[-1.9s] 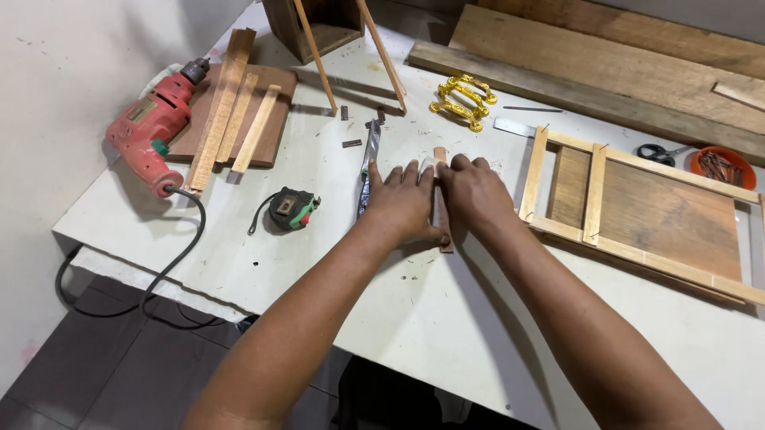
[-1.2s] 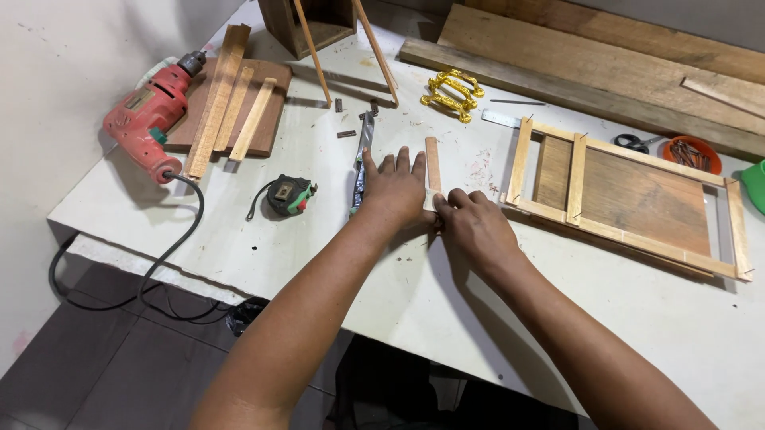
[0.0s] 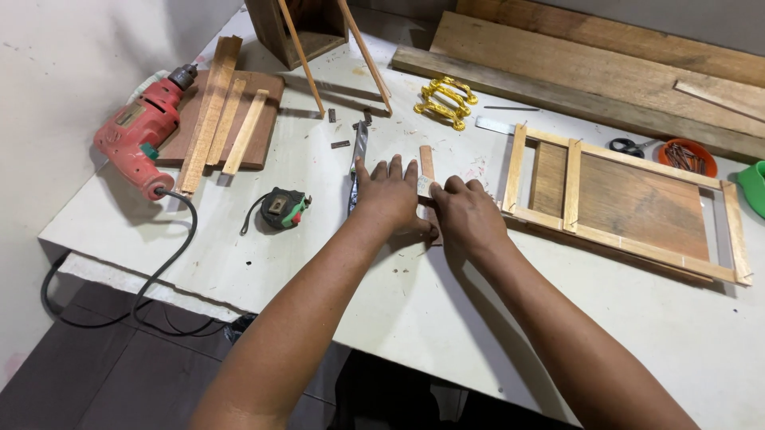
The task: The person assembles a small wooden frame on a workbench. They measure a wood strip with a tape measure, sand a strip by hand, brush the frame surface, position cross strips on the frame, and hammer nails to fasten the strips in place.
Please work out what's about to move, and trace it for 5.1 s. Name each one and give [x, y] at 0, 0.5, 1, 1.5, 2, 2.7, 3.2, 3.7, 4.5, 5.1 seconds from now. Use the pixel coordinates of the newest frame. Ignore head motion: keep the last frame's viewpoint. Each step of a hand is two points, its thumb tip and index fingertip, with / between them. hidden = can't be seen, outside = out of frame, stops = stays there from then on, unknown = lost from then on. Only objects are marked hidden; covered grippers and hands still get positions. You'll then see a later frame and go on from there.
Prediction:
thin flat wood strip: [429, 179] [430, 196] [431, 188] [432, 196] [429, 192] [430, 195] [427, 191] [427, 185] stops
folded maroon sandpaper: [427, 189] [420, 152] [429, 206] [416, 146] [428, 214] [419, 158] [422, 220] [425, 194] [420, 202] [422, 224]
left hand: [430, 236]/[412, 160] [431, 240]/[416, 156] [429, 234]/[413, 159] [433, 243]/[415, 154] [428, 232]/[413, 161] [428, 237]/[417, 157] [405, 200]/[419, 177] [416, 172]/[415, 151] [407, 176]/[412, 176] [404, 182]/[411, 183]
right hand: [445, 208]/[433, 190] [437, 168]/[430, 155] [437, 229]/[435, 208] [432, 166]/[426, 148] [437, 233]/[435, 213] [434, 177]/[429, 164] [434, 232]/[433, 220] [427, 206]/[429, 196] [433, 213]/[432, 204] [442, 243]/[436, 224]

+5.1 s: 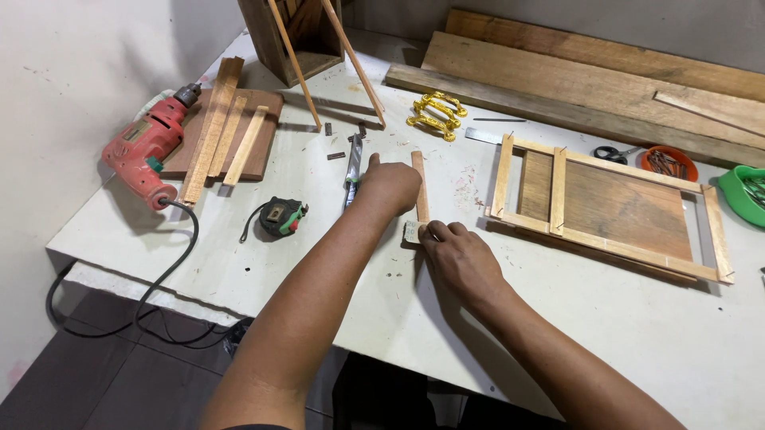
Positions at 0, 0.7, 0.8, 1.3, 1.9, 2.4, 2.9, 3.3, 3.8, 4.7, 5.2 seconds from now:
folded maroon sandpaper: [414, 233] [410, 207] [413, 204] [409, 241] [421, 193] [408, 236] [417, 189] [417, 210] [405, 164] [411, 187] [408, 159]
left hand: [396, 193]/[403, 195] [397, 201]/[401, 193] [401, 202]/[402, 197] [400, 198]/[405, 193] [403, 198]/[404, 197] [392, 201]/[402, 198] [408, 225]/[412, 173] [420, 236]/[397, 166] [422, 245]/[399, 163] [414, 236]/[395, 168] [424, 248]/[401, 159]
right hand: [433, 251]/[427, 234] [419, 219]/[414, 211] [417, 223]/[415, 215] [423, 256]/[419, 240] [422, 226]/[420, 210] [424, 249]/[423, 242] [420, 217]/[412, 202] [420, 234]/[423, 216] [422, 178]/[415, 175] [424, 214]/[417, 188] [421, 175]/[415, 167]

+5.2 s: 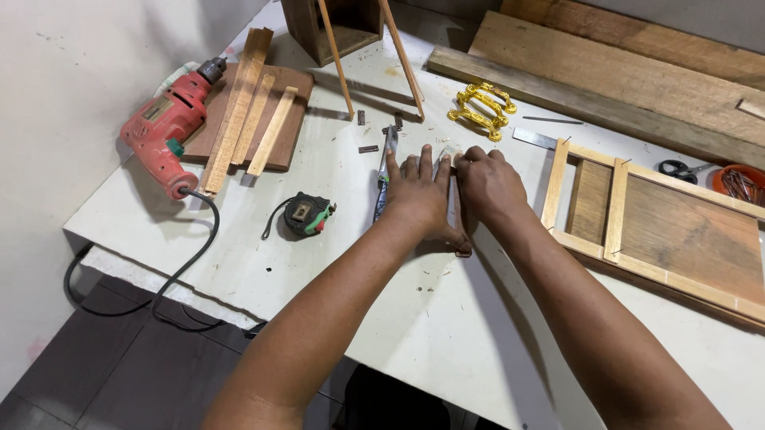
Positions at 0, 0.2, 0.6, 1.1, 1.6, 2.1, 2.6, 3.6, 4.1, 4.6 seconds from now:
thin flat wood strip: [460, 203] [457, 188] [459, 189] [459, 203] [458, 197] [460, 201] [457, 201] [457, 199] [470, 198] [473, 205]
folded maroon sandpaper: [451, 155] [454, 192] [454, 197] [447, 160] [455, 214] [450, 151] [452, 219] [458, 214] [519, 272] [492, 260]
left hand: [462, 257]/[445, 155] [452, 244]/[442, 156] [454, 245]/[439, 161] [459, 253]/[447, 156] [457, 244]/[441, 162] [462, 254]/[448, 153] [453, 246]/[439, 161] [451, 229]/[453, 166] [513, 284]/[511, 255] [466, 202]/[463, 194]
right hand: [464, 174]/[457, 164] [455, 235]/[457, 196] [459, 235]/[461, 206] [461, 182]/[457, 174] [462, 240]/[464, 225] [466, 166]/[458, 160] [463, 243]/[461, 230] [470, 229]/[459, 220] [527, 296]/[525, 265] [500, 248]/[500, 240]

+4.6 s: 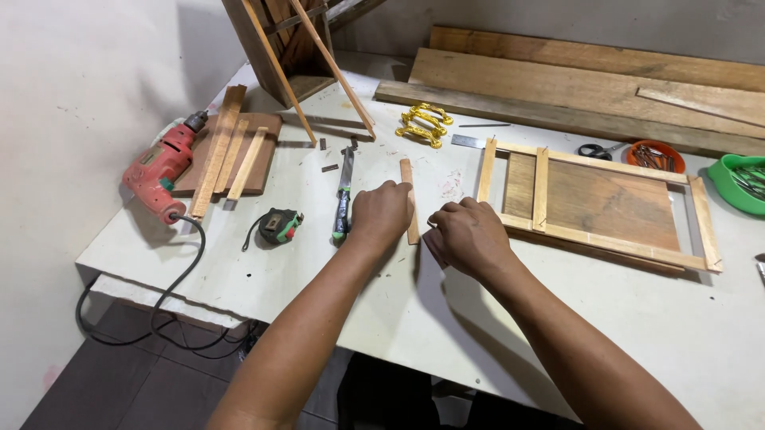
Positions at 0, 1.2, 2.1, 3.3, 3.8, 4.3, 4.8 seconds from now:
thin flat wood strip: [410, 201] [393, 187] [404, 184] stops
orange-handled paintbrush: hidden hidden hidden outside outside [743, 216] [475, 178]
left hand: [407, 200]/[405, 194] [394, 188]/[386, 173] [442, 191]/[444, 175] outside outside [726, 196]/[747, 184] [460, 162]/[474, 147]
right hand: [434, 231]/[435, 226] [394, 199]/[396, 181] [447, 209]/[443, 184] outside outside [740, 231]/[740, 214] [483, 187]/[476, 187]

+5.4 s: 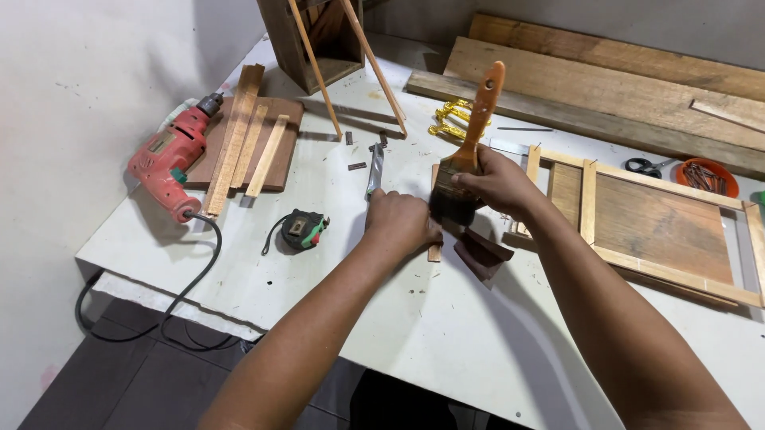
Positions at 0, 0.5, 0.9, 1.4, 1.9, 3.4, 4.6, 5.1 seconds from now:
thin flat wood strip: [434, 217] [434, 221] [431, 211] [434, 210] [428, 220] [426, 190] [429, 203] [427, 205]
orange-handled paintbrush: [469, 149] [459, 145] [448, 135] [444, 125] [463, 193] [469, 154] [443, 125] [425, 142]
left hand: [436, 233]/[415, 230] [432, 239]/[413, 231] [426, 227]/[413, 226] [432, 238]/[414, 225] [402, 194]/[431, 192] [431, 241]/[419, 241] [423, 255]/[418, 257] [421, 265]/[420, 257]
right hand: [454, 177]/[459, 162] [450, 179]/[447, 159] [436, 159]/[438, 137] [444, 150]/[443, 127] [447, 219]/[443, 200] [457, 184]/[452, 165] [436, 148]/[434, 127] [415, 169]/[417, 148]

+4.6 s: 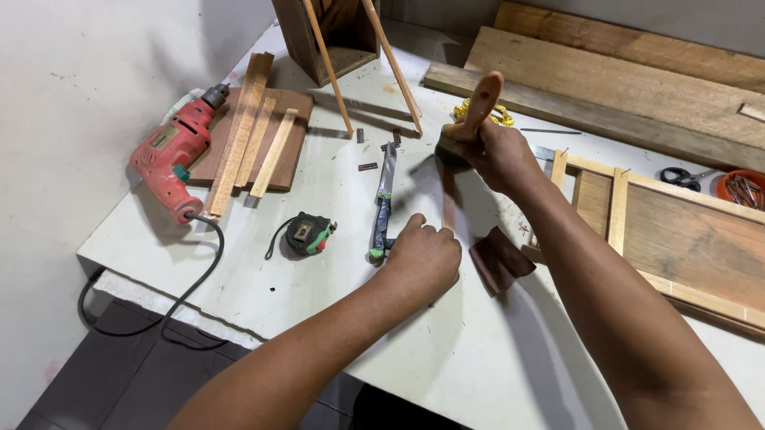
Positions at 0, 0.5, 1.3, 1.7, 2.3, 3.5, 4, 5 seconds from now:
orange-handled paintbrush: [467, 125] [444, 144] [467, 131] [462, 153] [573, 178] outside outside outside
left hand: [439, 265]/[434, 266] [437, 275]/[436, 266] [433, 275]/[431, 272] [433, 273]/[437, 247] [504, 223]/[484, 175] outside outside [644, 271]/[663, 233]
right hand: [458, 149]/[457, 126] [435, 171]/[437, 149] [455, 151]/[454, 130] [450, 179]/[446, 160] [526, 190]/[516, 149] outside outside [655, 254]/[665, 217]

